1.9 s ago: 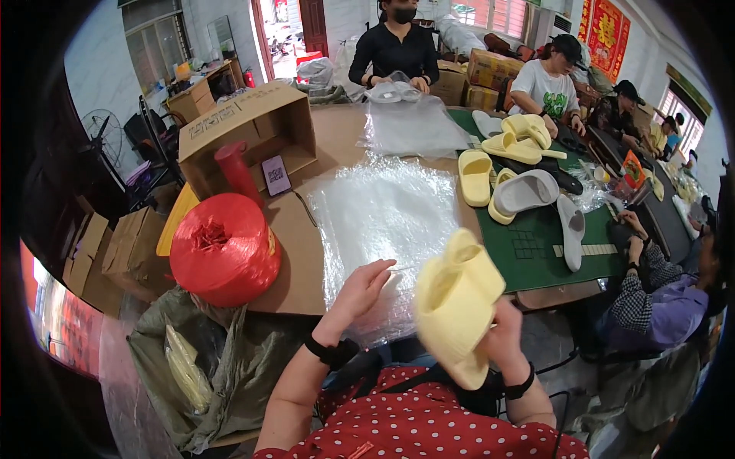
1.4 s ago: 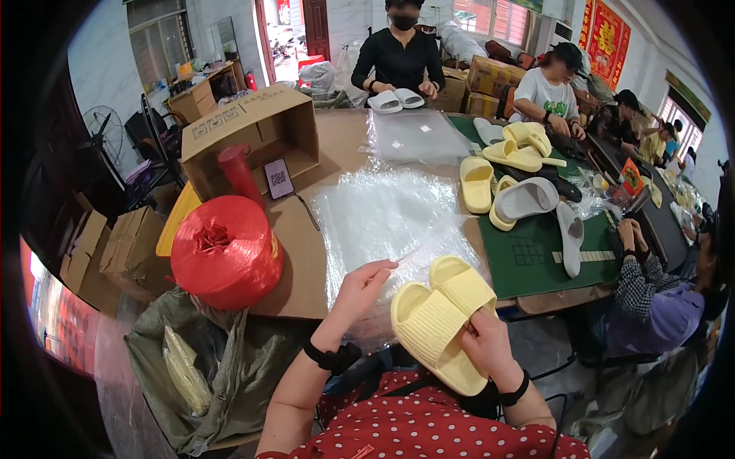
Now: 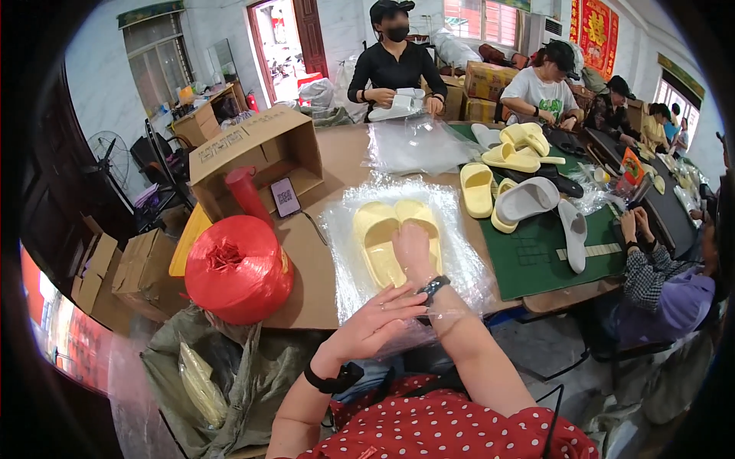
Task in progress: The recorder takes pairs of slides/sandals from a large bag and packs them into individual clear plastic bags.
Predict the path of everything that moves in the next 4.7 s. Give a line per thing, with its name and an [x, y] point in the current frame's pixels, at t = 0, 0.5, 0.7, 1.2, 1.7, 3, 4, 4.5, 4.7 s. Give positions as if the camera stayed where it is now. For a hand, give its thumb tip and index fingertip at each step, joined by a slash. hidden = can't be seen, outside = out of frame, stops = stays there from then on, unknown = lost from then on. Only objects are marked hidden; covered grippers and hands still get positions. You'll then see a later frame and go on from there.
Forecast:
pair of yellow slides: [396, 239] [395, 248] [395, 248] [395, 248] [401, 250] [401, 257] [382, 248] [215, 271] [135, 337]
clear plastic bag: [402, 255] [397, 263] [403, 262] [400, 261] [403, 259] [401, 259] [384, 250] [219, 268] [141, 336]
left hand: [402, 325]/[424, 309] [326, 298]/[332, 304] [350, 302]/[346, 319] [341, 307]/[348, 309] [350, 309]/[353, 302] [385, 291]/[388, 288] [375, 317]/[372, 296] [255, 333]/[231, 315] [180, 371]/[150, 360]
right hand: [396, 237]/[399, 241] [465, 337]/[462, 340] [484, 273]/[484, 285] [468, 286]/[468, 289] [478, 270]/[479, 270] [441, 282]/[441, 280] [410, 309]/[424, 287] [434, 305]/[437, 274] [446, 294]/[447, 276]

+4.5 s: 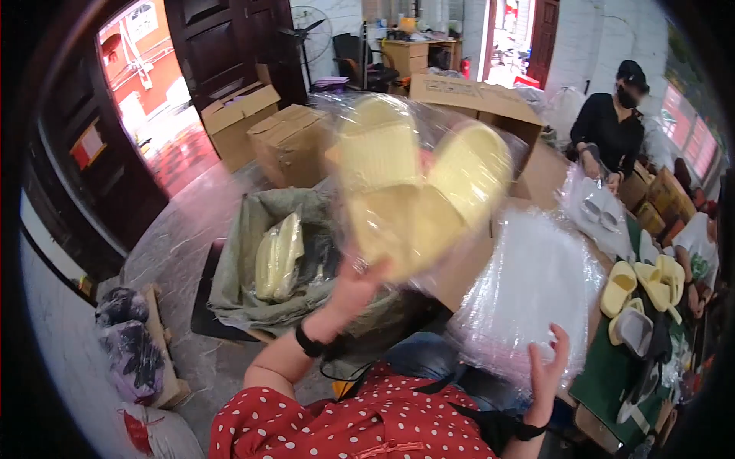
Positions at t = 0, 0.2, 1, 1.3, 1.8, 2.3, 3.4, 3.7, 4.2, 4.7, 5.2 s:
pair of yellow slides: [413, 189] [276, 184] [319, 263] stops
pair of black slides: [660, 336] [660, 336] [660, 336] [660, 336] [668, 336] [660, 274] [545, 302] [550, 320] [563, 326] [595, 381] [583, 383]
clear plastic bag: [413, 189] [275, 187] [301, 262] stops
left hand: [386, 262]/[376, 232] [274, 238]/[252, 210] [338, 281]/[345, 283] [335, 264]/[328, 230] [495, 345]/[514, 317] [497, 348]/[512, 320] [493, 350]/[510, 322] [485, 346]/[506, 320] [491, 335]/[505, 318] [497, 350]/[514, 331] [514, 325]/[516, 317]
right hand: [530, 352]/[552, 330] [542, 350]/[554, 337] [539, 351]/[547, 346] [611, 354]/[625, 353] [654, 364]/[664, 360] [654, 318]/[670, 308] [547, 296]/[557, 303] [556, 316]/[564, 324] [569, 320]/[573, 331] [598, 388]/[596, 383] [588, 393]/[589, 385]

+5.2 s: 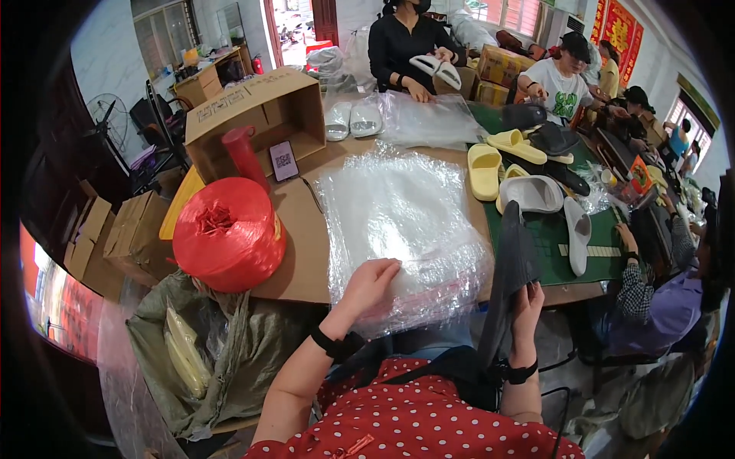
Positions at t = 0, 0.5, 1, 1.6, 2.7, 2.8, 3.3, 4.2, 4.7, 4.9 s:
pair of black slides: [510, 278] [507, 278] [507, 280] [431, 316] [406, 212] [402, 226] [398, 228] [405, 221] [404, 229] [403, 227]
left hand: [399, 273]/[398, 264] [407, 298]/[408, 272] [393, 269]/[399, 266] [391, 257]/[401, 255] [405, 312]/[424, 298] [395, 310]/[411, 293] [348, 268]/[337, 280] [336, 263]/[337, 264] [354, 274]/[346, 268] [362, 261]/[347, 253]
right hand: [523, 280]/[519, 272] [519, 281]/[517, 271] [520, 285]/[518, 274] [442, 326]/[458, 321] [404, 208]/[416, 210] [399, 216]/[415, 210] [474, 316]/[467, 316] [482, 247]/[478, 249] [468, 258]/[476, 250] [445, 267]/[466, 251]

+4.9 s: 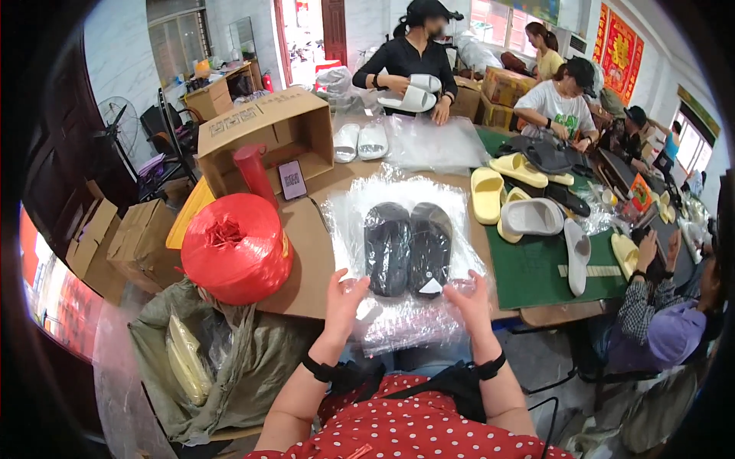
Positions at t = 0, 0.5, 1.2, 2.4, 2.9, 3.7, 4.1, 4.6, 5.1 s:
pair of black slides: [408, 248] [407, 251] [223, 242] hidden hidden hidden hidden hidden hidden
pair of light grey slides: [544, 226] [544, 226] [544, 226] [544, 226] [544, 226] [549, 202] [499, 187] [402, 221] [443, 187]
clear plastic bag: [408, 252] [407, 255] [222, 238] hidden hidden hidden hidden hidden hidden
left hand: [367, 280]/[352, 272] [373, 293]/[374, 287] [245, 307]/[200, 285] [221, 321]/[212, 330] [358, 331]/[353, 301] [385, 316]/[378, 289] stops
right hand: [447, 288]/[468, 272] [439, 296]/[444, 287] [416, 330]/[417, 310] [443, 301]/[445, 299] [489, 251]/[492, 249] [541, 215]/[537, 212] [511, 222]/[502, 208] [409, 241]/[403, 244] [484, 219]/[469, 204]

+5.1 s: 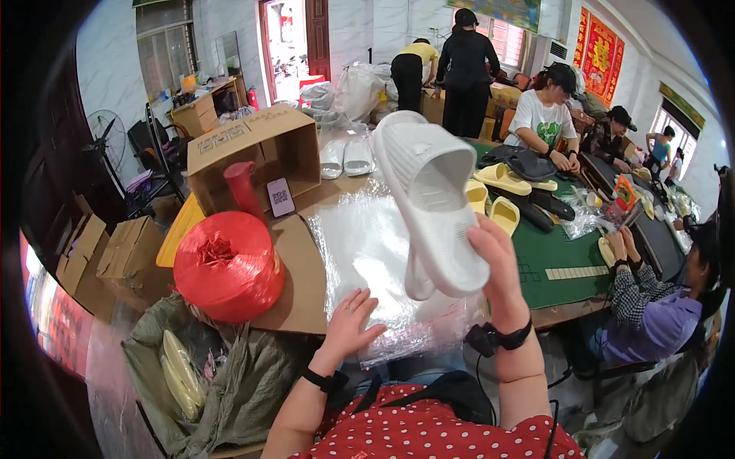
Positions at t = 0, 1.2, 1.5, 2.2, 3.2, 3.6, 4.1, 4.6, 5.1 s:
pair of light grey slides: [430, 201] [413, 276] [408, 271] [453, 288] [509, 295] [481, 310] [430, 348] [432, 332] [428, 332]
clear plastic bag: [379, 275] [379, 275] [379, 275] [379, 275] [379, 275] [390, 267] [389, 264] [389, 262] [379, 264]
left hand: [382, 327]/[373, 302] [383, 328]/[373, 302] [382, 329]/[374, 302] [386, 317]/[385, 290] [390, 315]/[387, 302] [382, 300]/[383, 295] [387, 292]/[391, 285] [403, 307]/[408, 298] [395, 306]/[389, 285]
right hand: [470, 229]/[455, 216] [410, 280]/[426, 270] [407, 266]/[417, 265] [467, 287]/[469, 292] [510, 300]/[506, 293] [484, 318]/[483, 309] [440, 356]/[450, 354] [428, 332]/[438, 331] [424, 334]/[434, 334]

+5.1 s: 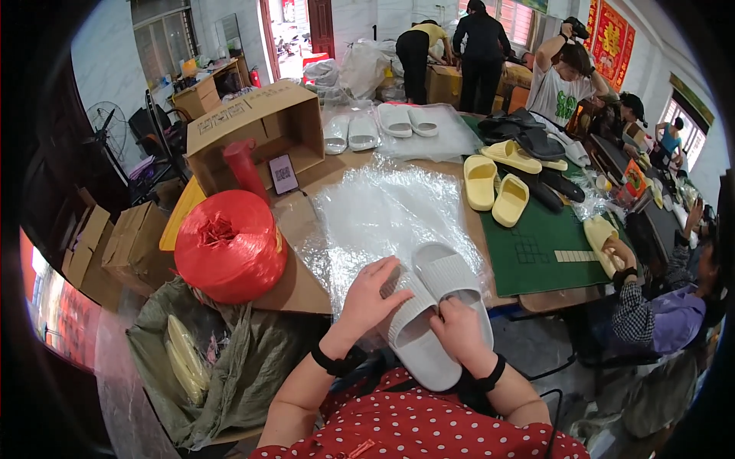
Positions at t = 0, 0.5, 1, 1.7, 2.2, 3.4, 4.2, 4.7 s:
pair of light grey slides: [434, 312] [439, 312] [436, 313] [404, 226] [401, 244] stops
clear plastic bag: [385, 241] [377, 240] [397, 245] [399, 240] [400, 251] stops
left hand: [400, 285]/[395, 263] [391, 300]/[399, 288] [419, 291]/[421, 285] [409, 305]/[414, 302] [343, 296]/[334, 285] [341, 297]/[343, 296] [351, 281]/[344, 284] [384, 274]/[363, 258]
right hand: [430, 315]/[441, 314] [436, 314]/[446, 315] [435, 317]/[445, 316] [403, 232]/[410, 228] [462, 302]/[461, 308] [470, 291]/[469, 290] [427, 282]/[435, 276] unknown

